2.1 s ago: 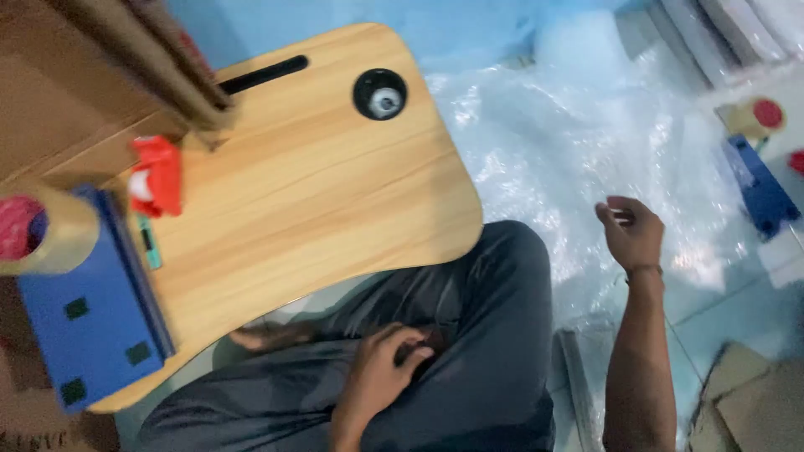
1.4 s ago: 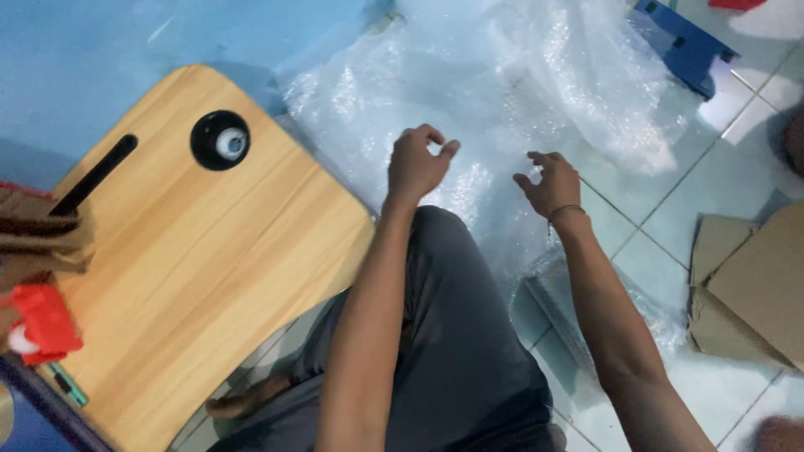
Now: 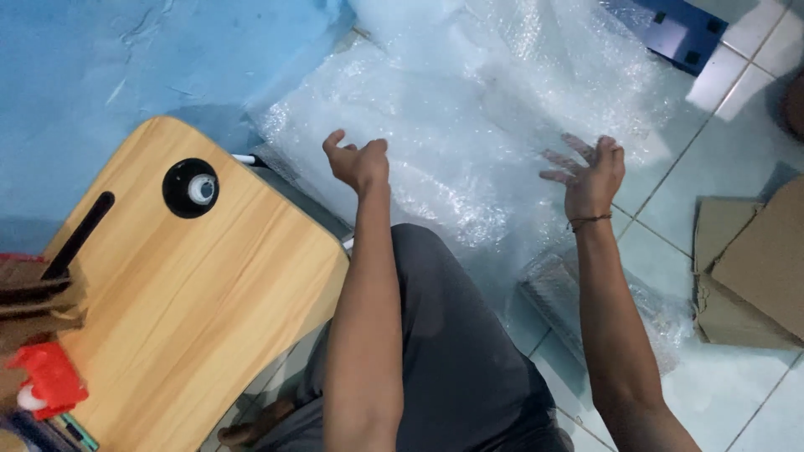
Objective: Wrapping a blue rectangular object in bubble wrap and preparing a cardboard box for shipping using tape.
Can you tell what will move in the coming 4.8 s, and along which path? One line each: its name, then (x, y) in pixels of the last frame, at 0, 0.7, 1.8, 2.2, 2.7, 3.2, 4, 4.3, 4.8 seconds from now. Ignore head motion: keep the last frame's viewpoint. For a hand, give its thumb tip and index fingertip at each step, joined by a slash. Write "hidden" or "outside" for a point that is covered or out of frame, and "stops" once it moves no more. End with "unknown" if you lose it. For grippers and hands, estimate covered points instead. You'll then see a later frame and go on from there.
clear bubble wrap sheet: (534, 94) (517, 88) (429, 85) (184, 183) (138, 291) (217, 269) (186, 263) (200, 246) (200, 246)
left hand: (379, 143)/(340, 135) (430, 119)/(403, 117) (275, 161)/(232, 129) outside outside (150, 417)/(137, 431) (204, 363)/(147, 334) (232, 345)/(168, 307) outside
right hand: (608, 134)/(600, 142) (634, 81)/(595, 71) outside (321, 1)/outside (135, 72)/(129, 62) (44, 176)/(63, 161) (216, 315)/(174, 245) (228, 303)/(190, 231) (178, 420)/(127, 419)

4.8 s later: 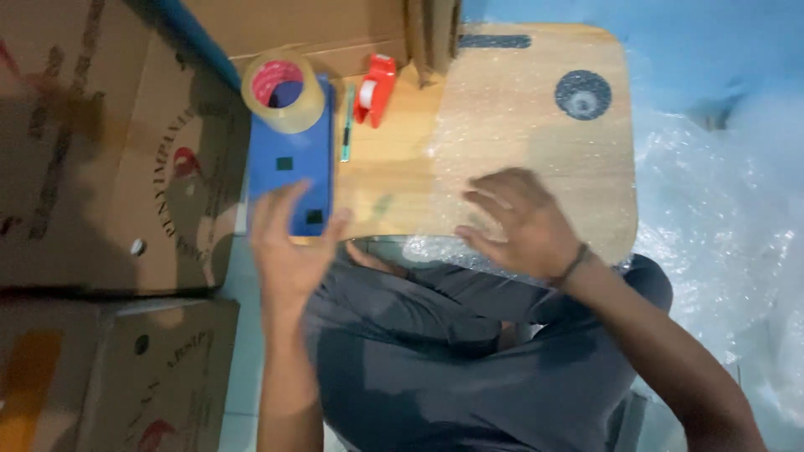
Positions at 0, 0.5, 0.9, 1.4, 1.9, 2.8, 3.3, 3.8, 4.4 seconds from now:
blue rectangular panel with dark square pads: (286, 162) (286, 162) (286, 162) (286, 168) (281, 163) (374, 154) (560, 162) (550, 201) (544, 220)
roll of clear packing tape with red core: (284, 90) (284, 100) (296, 106) (386, 165) (390, 171) stops
left hand: (351, 216)/(313, 183) (335, 203)/(263, 170) (324, 199)/(262, 172) (329, 197)/(265, 167) (330, 198)/(260, 169) (365, 234)/(303, 140) (477, 171)/(452, 142) (482, 190)/(476, 171) (483, 212)/(470, 196)
right hand: (463, 230)/(463, 195) (297, 136)/(283, 85) (310, 136)/(305, 113) (381, 205)/(393, 184) (359, 207)/(370, 160) (468, 96)/(460, 91) (684, 171)/(675, 166) (639, 226)/(643, 226) (627, 241)/(636, 238)

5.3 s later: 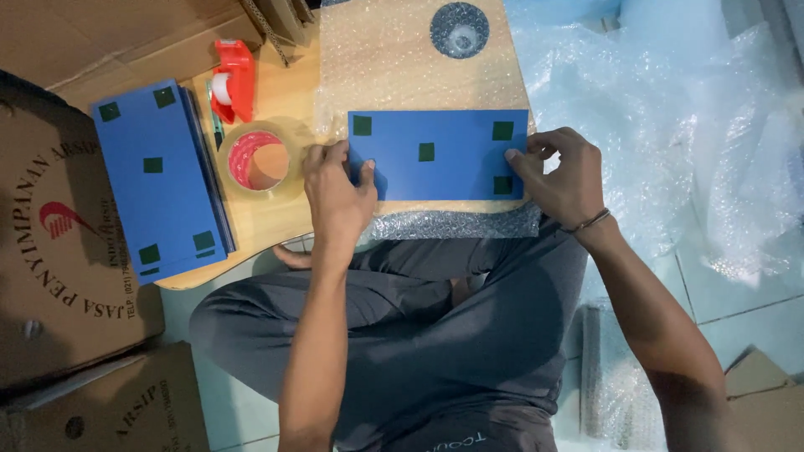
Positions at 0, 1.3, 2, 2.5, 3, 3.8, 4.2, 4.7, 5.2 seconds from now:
red tape dispenser: (231, 83) (231, 83) (231, 83) (231, 83) (231, 83) (283, 115) (354, 204) (358, 205) (367, 213)
left hand: (369, 164)/(350, 144) (395, 188)/(403, 175) (364, 177)/(366, 172) (351, 195)/(355, 178) (268, 164)/(265, 149) (291, 137)/(268, 99) (356, 226)/(364, 181) (356, 224)/(370, 189) (360, 238)/(376, 199)
right hand: (514, 150)/(528, 143) (483, 180)/(478, 165) (486, 178)/(490, 179) (438, 184)/(450, 171) (468, 166)/(478, 167) (433, 138)/(421, 131) (391, 197)/(381, 182) (397, 205)/(393, 194) (428, 215)/(430, 220)

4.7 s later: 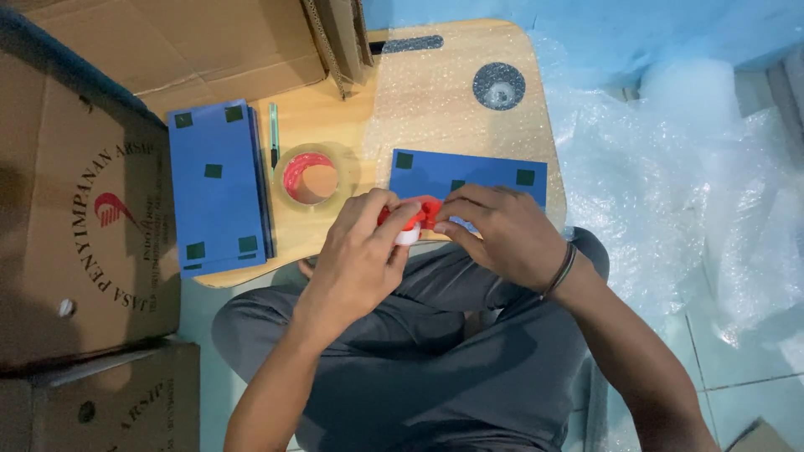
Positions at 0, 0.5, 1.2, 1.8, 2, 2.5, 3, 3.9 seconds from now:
red tape dispenser: (410, 220) (417, 228) (423, 242) (428, 252) (427, 255) (309, 229) (203, 212) (223, 212)
left hand: (402, 238)/(422, 207) (405, 251)/(427, 216) (418, 263)/(432, 225) (424, 272)/(432, 230) (426, 278)/(431, 235) (322, 251)/(302, 207) (222, 229)/(179, 203) (485, 233)/(491, 244)
right hand: (441, 224)/(437, 215) (471, 235)/(470, 240) (475, 237)/(484, 253) (480, 252)/(490, 261) (477, 254)/(490, 263) (528, 241)/(520, 248) (513, 258)/(515, 249) (482, 263)/(481, 256)

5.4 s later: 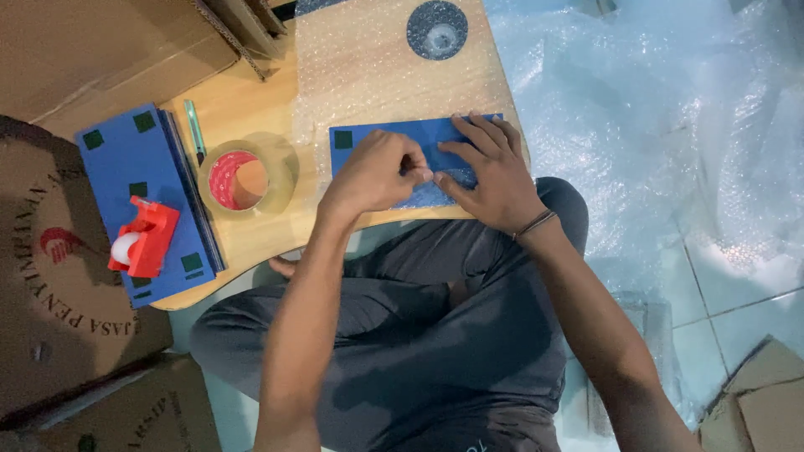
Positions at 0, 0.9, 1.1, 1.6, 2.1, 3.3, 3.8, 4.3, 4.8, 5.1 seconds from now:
clear bubble wrap sheet: (404, 94) (404, 94) (404, 94) (404, 94) (404, 94) (404, 113) (413, 110) (415, 114) (413, 134) (419, 149)
blue rectangular panel with dark square pads: (416, 161) (416, 161) (416, 161) (416, 161) (416, 161) (421, 149) (416, 133) (412, 147) stops
left hand: (424, 170)/(418, 181) (419, 168)/(422, 171) (423, 174)/(423, 175) (417, 192)/(420, 178) (373, 250)/(393, 184) (321, 159)/(362, 132) (349, 121)/(368, 94) (346, 119)/(371, 34) (342, 107)/(362, 101) (356, 158)/(360, 139)
right hand: (436, 176)/(442, 147) (425, 189)/(444, 151) (427, 188)/(446, 148) (435, 205)/(442, 139) (461, 244)/(449, 182) (511, 133)/(489, 118) (483, 86)/(480, 67) (479, 92)/(440, 8) (481, 106)/(478, 83) (497, 138)/(492, 127)

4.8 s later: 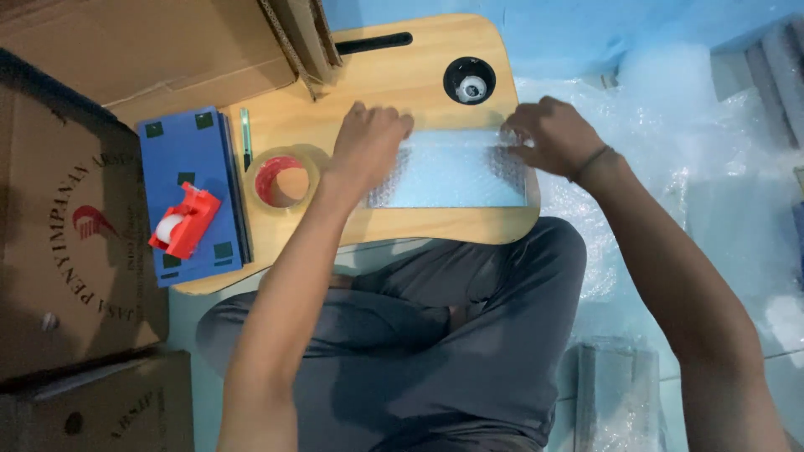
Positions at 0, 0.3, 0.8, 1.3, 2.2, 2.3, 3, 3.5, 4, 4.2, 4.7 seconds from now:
clear bubble wrap sheet: (446, 167) (451, 180) (435, 180) stops
red tape dispenser: (185, 221) (185, 221) (185, 221) (185, 221) (384, 208) (412, 206) (414, 197) (419, 202) (421, 202) (428, 209) (434, 213)
left hand: (388, 136)/(406, 133) (394, 181)/(399, 166) (414, 207)/(402, 166) (383, 268)/(377, 229) (368, 233)/(359, 195) (390, 224)/(396, 191) (380, 213)/(402, 181) (390, 214)/(405, 181) (400, 210)/(406, 179) (407, 216)/(411, 186) (419, 225)/(415, 191)
right hand: (509, 150)/(508, 130) (522, 178)/(519, 169) (446, 210)/(452, 156) (443, 220)/(436, 181) (455, 212)/(453, 190) (464, 205)/(450, 186) (458, 203)/(458, 203) (469, 203)/(472, 211) (466, 204)/(473, 216) (469, 207)/(479, 223) (474, 211)/(493, 222)

